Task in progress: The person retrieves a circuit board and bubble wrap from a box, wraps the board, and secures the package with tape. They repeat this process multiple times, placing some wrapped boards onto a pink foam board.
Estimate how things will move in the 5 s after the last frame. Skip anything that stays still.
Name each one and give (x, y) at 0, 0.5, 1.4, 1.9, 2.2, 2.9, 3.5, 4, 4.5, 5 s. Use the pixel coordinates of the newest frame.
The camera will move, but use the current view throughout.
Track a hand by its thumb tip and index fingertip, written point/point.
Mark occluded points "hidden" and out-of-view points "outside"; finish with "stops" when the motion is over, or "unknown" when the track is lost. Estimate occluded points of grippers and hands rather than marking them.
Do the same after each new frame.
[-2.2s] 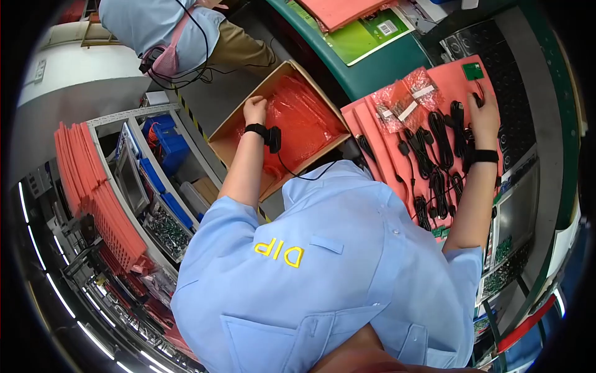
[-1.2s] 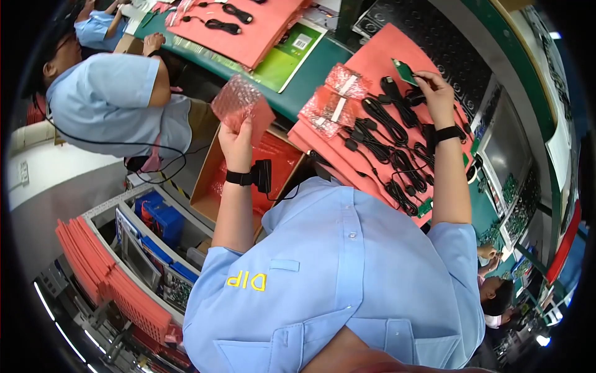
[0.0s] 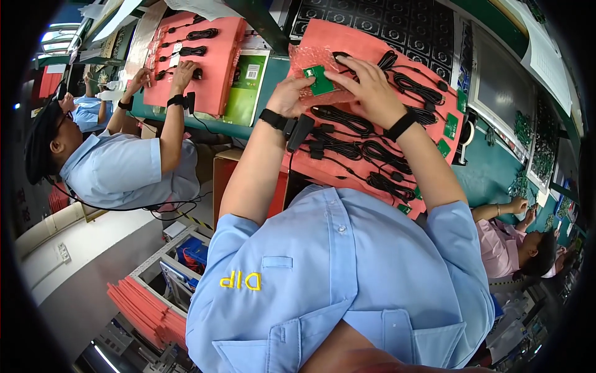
green circuit board with cable: (319, 80) (317, 72) (292, 67) (281, 64) (274, 63) (320, 79) (312, 87) (340, 87) (311, 88) (311, 88)
pink bubble wrap bag: (315, 76) (319, 72) (291, 67) (281, 64) (273, 63) (320, 79) (310, 87) (339, 86) (310, 88) (310, 88)
strip of white tape: hidden hidden hidden (454, 132) (441, 140) (326, 82) (325, 86) (338, 88) (310, 88) (310, 88)
left hand: (310, 75)/(322, 71) (313, 75)/(318, 61) (287, 63)/(292, 58) (280, 61)/(283, 57) (274, 62)/(277, 54) (321, 89)/(324, 77) (317, 86)/(320, 76) (328, 106)/(309, 87) (271, 178)/(273, 180) (256, 176)/(260, 176)
right hand: (345, 88)/(339, 79) (332, 70)/(341, 53) (467, 117)/(463, 110) (449, 136)/(444, 136) (435, 147)/(433, 147) (327, 84)/(340, 60) (330, 95)/(323, 65) (350, 86)/(345, 71) (393, 111)/(390, 90) (531, 180)/(529, 162)

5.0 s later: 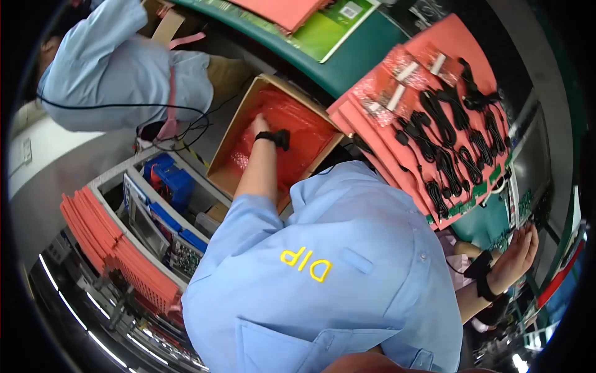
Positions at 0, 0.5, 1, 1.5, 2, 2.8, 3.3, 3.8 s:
green circuit board with cable: hidden (479, 124) (473, 138) (475, 148) (485, 159) (473, 135) (461, 133) (457, 142)
pink bubble wrap bag: (250, 145) (241, 86) (348, 68) (350, 72) (356, 82) (362, 58) (450, 148) (450, 162)
left hand: (261, 113)/(265, 114) (228, 87)/(228, 79) (337, 58)/(331, 54) (335, 70)/(329, 67) (342, 68)/(335, 67) (357, 41)/(353, 36) (465, 120)/(466, 126) (463, 131)/(466, 142)
right hand: (528, 237)/(531, 224) (481, 132)/(487, 125) (477, 134)/(481, 129) (476, 140)/(483, 132) (485, 146)/(495, 144) (479, 137)/(487, 135) (481, 136)/(477, 132) (475, 144)/(472, 141)

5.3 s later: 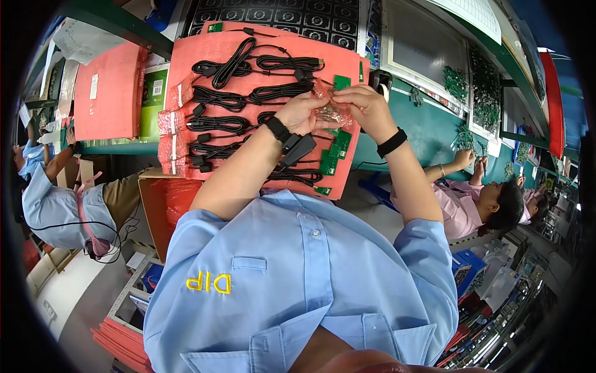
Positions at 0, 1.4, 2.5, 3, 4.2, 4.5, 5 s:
green circuit board with cable: (333, 109) (350, 91) (350, 98) (343, 101) (353, 65) stops
pink bubble wrap bag: (333, 106) (350, 91) (349, 98) (343, 101) (354, 65) stops
strip of white tape: hidden (377, 129) (349, 95) (344, 99) hidden hidden hidden
green circuit board with cable: (342, 84) (342, 84) (342, 84) (342, 84) (342, 84) (351, 116) (357, 113)
pink bubble wrap bag: hidden hidden hidden hidden (224, 211) (231, 209) (188, 178)
left hand: (325, 93)/(338, 97) (330, 85)/(336, 82) (344, 101)/(342, 90) (342, 108)/(340, 95) (244, 198)/(247, 203) (233, 209)/(233, 210) (198, 188)/(192, 175)
right hand: (348, 104)/(340, 97) (370, 132)/(370, 130) (349, 88)/(356, 79) (346, 85)/(343, 88) (391, 81)/(393, 63) (396, 87)/(402, 66) (393, 83)/(396, 71)

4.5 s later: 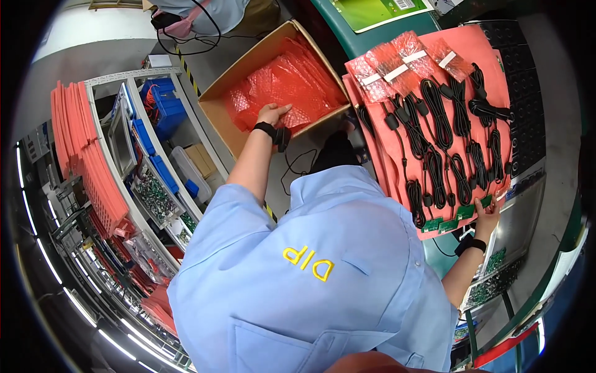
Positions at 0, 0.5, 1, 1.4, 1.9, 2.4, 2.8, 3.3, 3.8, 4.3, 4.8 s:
green circuit board with cable: (485, 201) (498, 210) (518, 205) (515, 202) (495, 196) (485, 189) (485, 186) (485, 189) (484, 183) (482, 176) (484, 178)
pink bubble wrap bag: (284, 104) (338, 56) (458, 181) (454, 173) (469, 182) (471, 182) (473, 171) (470, 176) (473, 172) stops
strip of white tape: hidden hidden hidden hidden hidden hidden hidden hidden hidden (449, 194) (482, 185)
left hand: (287, 108)/(284, 107) (343, 76)/(352, 62) (456, 165)/(460, 173) (446, 162)/(452, 170) (471, 161)/(473, 172) (465, 164)/(463, 172) (467, 162)/(470, 169) (466, 154)/(466, 168) (466, 158)/(467, 162) (465, 152)/(466, 155) (459, 156)/(465, 157)
right hand: (478, 199)/(492, 195) (483, 198)/(491, 195) (494, 172)/(497, 166) (490, 171)/(496, 165) (473, 171)/(477, 166) (459, 194)/(467, 188) (453, 171)/(458, 171) (459, 183)/(463, 173) (464, 207)/(461, 201) (433, 192)/(430, 188) (465, 174)/(473, 172)

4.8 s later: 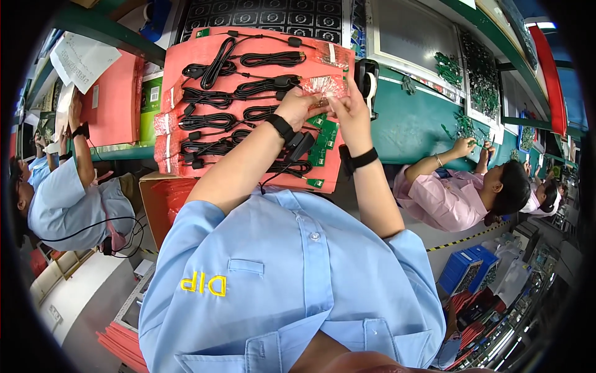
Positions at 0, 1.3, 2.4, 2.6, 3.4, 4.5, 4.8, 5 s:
green circuit board with cable: (324, 90) (322, 103) (347, 87) (328, 73) stops
pink bubble wrap bag: (324, 90) (320, 101) (349, 86) (330, 73) stops
strip of white tape: (333, 94) (325, 104) (349, 88) (357, 87) stops
green circuit board with cable: (319, 119) (319, 119) (319, 119) (319, 119) (333, 141) (319, 136) (319, 133) (306, 109)
pink bubble wrap bag: hidden hidden hidden hidden (212, 216) (199, 216) (181, 193) (171, 163)
left hand: (321, 95)/(327, 88) (329, 98)/(331, 93) (278, 126)/(272, 110) (196, 184)/(195, 182) (221, 202)/(222, 208) (208, 211)/(207, 208) (183, 197)/(179, 195) (171, 167)/(169, 155)
right hand: (335, 99)/(342, 85) (334, 113)/(332, 85) (383, 67)/(387, 58) (389, 80)/(393, 71) (395, 103)/(397, 96) (375, 85)/(374, 77) (385, 77)/(384, 66) (360, 72)/(359, 67)

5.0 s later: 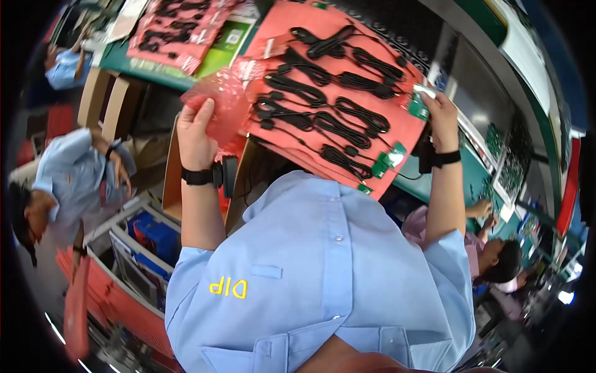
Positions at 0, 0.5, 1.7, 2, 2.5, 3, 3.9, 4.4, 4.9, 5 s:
green circuit board with cable: (421, 103) (410, 99) (392, 113) (389, 110) (389, 116) (386, 114) (424, 120) (439, 123) hidden hidden
pink bubble wrap bag: (219, 101) (380, 119) (371, 128) (374, 120) (383, 126) (383, 122) (446, 145) (241, 149) (254, 175) (259, 206)
left hand: (218, 105)/(220, 92) (379, 93)/(392, 96) (375, 106)/(386, 113) (376, 108)/(386, 113) (379, 114)/(384, 117) (378, 111)/(384, 116) (437, 140)/(430, 127) (239, 151)/(237, 152) (248, 187)/(246, 180) (251, 204)/(253, 199)
right hand: (424, 95)/(423, 90) (400, 88)/(395, 88) (387, 129)/(391, 118) (380, 121)/(388, 116) (390, 112)/(389, 102) (391, 123)/(390, 109) (443, 112)/(437, 106) (443, 127)/(449, 112) (401, 109)/(400, 91) (393, 110)/(390, 93)

